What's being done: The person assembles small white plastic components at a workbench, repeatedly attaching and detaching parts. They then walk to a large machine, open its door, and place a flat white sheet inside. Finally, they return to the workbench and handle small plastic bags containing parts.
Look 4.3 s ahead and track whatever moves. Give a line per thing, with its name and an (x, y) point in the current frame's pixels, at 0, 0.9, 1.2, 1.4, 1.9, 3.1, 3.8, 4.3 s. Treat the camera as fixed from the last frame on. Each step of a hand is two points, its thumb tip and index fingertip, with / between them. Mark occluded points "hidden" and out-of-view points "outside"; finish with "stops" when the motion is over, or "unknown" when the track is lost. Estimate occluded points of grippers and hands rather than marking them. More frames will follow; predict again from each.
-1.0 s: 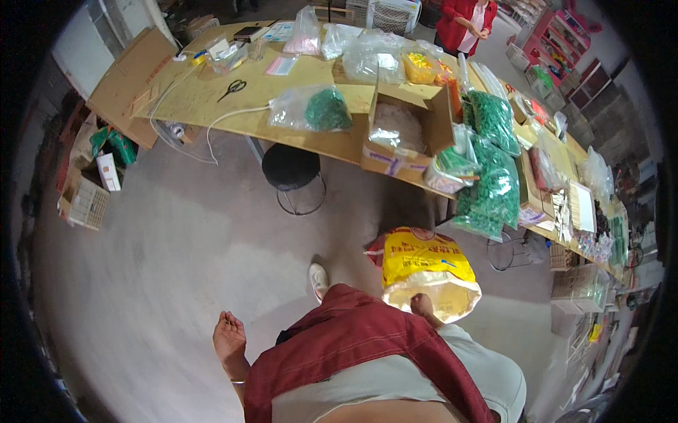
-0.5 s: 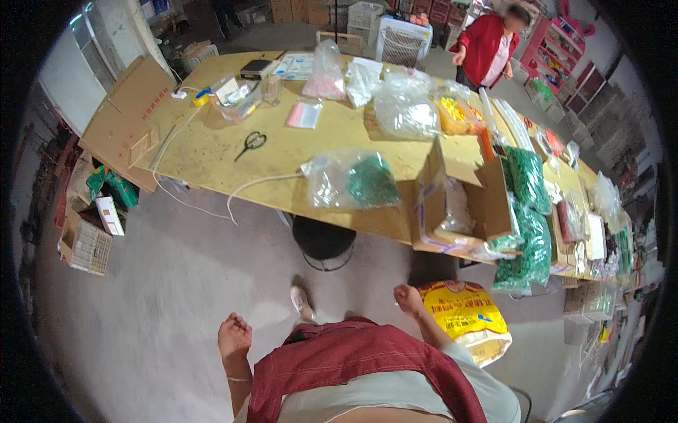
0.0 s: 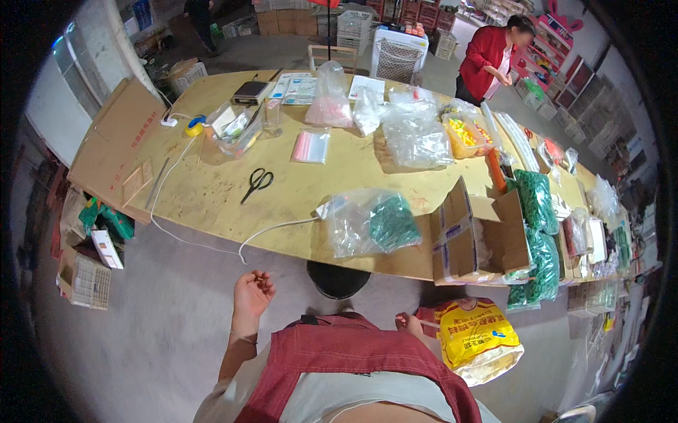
left hand: (253, 273)/(256, 274) (279, 176)/(281, 179) (326, 132)/(325, 137) (360, 102)/(358, 104) (400, 137)/(400, 135) (403, 114)/(405, 115) (381, 107)/(381, 110) (395, 106)/(397, 104)
right hand: (396, 320)/(397, 317) (415, 199)/(423, 209) (411, 196)/(427, 204) stops

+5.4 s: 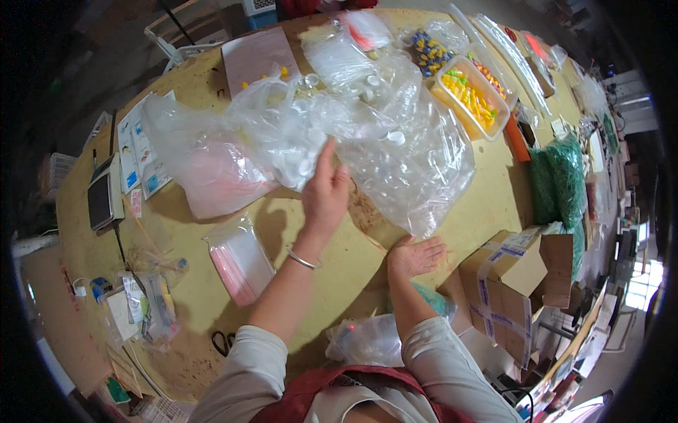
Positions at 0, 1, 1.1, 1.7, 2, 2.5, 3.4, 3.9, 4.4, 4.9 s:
clear bag of white plastic caps: (291, 132) (295, 147) stops
left hand: (345, 168)/(330, 140) (304, 203)/(290, 189) (305, 206)/(292, 190) (299, 225)/(292, 205) (294, 211)/(287, 189) (336, 262)/(340, 259) (378, 405)/(385, 399) (379, 416)/(388, 411) outside unknown
right hand: (411, 237)/(441, 239) (415, 232)/(442, 237) (415, 232)/(441, 237) (416, 232)/(443, 236) (414, 232)/(442, 237) (409, 233)/(438, 238) (450, 329)/(439, 320) (515, 377)/(513, 371) outside unknown

